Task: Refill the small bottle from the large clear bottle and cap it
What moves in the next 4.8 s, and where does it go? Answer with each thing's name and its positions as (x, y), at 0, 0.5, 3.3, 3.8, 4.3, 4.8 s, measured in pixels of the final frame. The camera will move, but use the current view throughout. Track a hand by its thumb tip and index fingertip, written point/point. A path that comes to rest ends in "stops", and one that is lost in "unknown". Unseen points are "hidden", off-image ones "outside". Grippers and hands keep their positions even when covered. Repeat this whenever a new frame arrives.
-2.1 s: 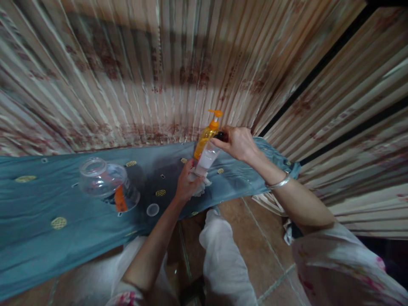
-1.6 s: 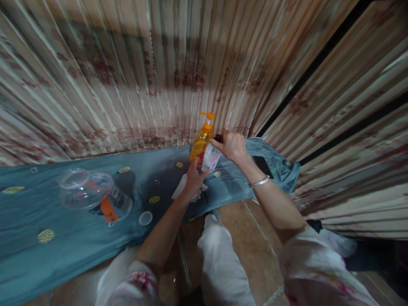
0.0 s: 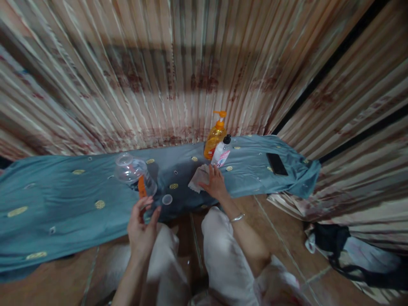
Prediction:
large clear bottle with orange label: (137, 175) (134, 175) hidden (194, 170) (180, 167) (173, 164)
white tissue: (200, 178) (200, 174) (167, 145) (155, 134) (179, 148) (183, 157)
left hand: (159, 204)/(148, 196) (155, 180)/(117, 171) unknown
right hand: (199, 182)/(208, 165) (201, 178)/(200, 172) (178, 171)/(175, 173) (187, 155)/(190, 157) (188, 153)/(186, 163) (184, 167)/(181, 172)

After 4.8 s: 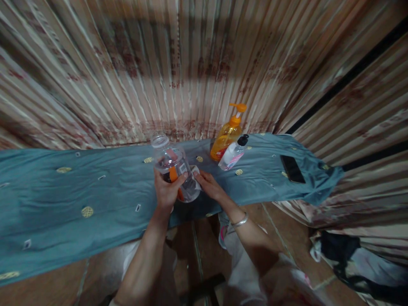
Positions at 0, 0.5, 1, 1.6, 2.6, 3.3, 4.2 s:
large clear bottle with orange label: (176, 168) (177, 168) (178, 168) (179, 166) (180, 165) (163, 165) (154, 162)
white tissue: (196, 176) (201, 177) (203, 173) (200, 163) (200, 164) (196, 172) (191, 189)
left hand: (187, 172)/(167, 159) (176, 169)/(168, 161) (185, 175)/(172, 164) (194, 178)/(175, 165) (188, 176)/(178, 167) (167, 168)/(164, 166) (162, 166)/(151, 166)
right hand: (189, 171)/(185, 176) (196, 172)/(191, 175) (197, 170)/(191, 174) (192, 175)/(191, 155) (193, 169)/(189, 156) (192, 176)/(189, 162) (190, 173)/(189, 184)

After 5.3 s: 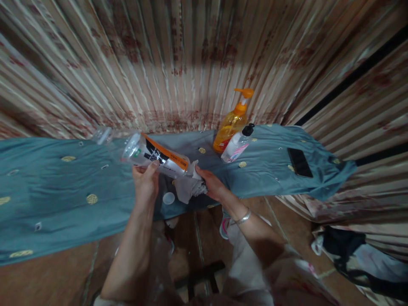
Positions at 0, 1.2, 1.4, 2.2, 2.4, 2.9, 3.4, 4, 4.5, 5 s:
large clear bottle with orange label: (149, 154) (128, 164) (131, 163) (143, 161) (152, 160) (168, 160) (173, 161) (171, 161) stops
white tissue: (190, 184) (195, 176) (192, 178) stops
round translucent white cap: (168, 198) (168, 198) (168, 198) (175, 186) (176, 162) (177, 145) (169, 150) (162, 149) stops
left hand: (158, 158)/(144, 162) (143, 172)/(122, 165) unknown
right hand: (191, 163)/(191, 176) (195, 182)/(195, 168) (188, 187)/(189, 170) (172, 193)/(175, 185) (174, 170)/(180, 160) (185, 153)/(178, 142) (179, 159)/(165, 150) (163, 155)/(176, 147) (169, 158)/(160, 143) (161, 158)/(168, 141)

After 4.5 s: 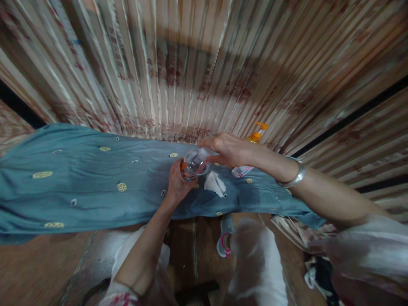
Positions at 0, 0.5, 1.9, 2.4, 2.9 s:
large clear bottle with orange label: (194, 165) (193, 165) (190, 165) (189, 161) (182, 162)
round translucent white cap: (205, 152) (203, 152) (200, 148) (197, 146) (185, 143)
left hand: (194, 178)/(183, 159) (195, 178)/(183, 159) (194, 176)/(182, 159) (192, 175)/(180, 160) (187, 175)/(175, 165)
right hand: (205, 160)/(199, 148) (200, 159)/(204, 148) (196, 153)/(203, 147) (192, 151)/(197, 144) (179, 147)/(186, 142)

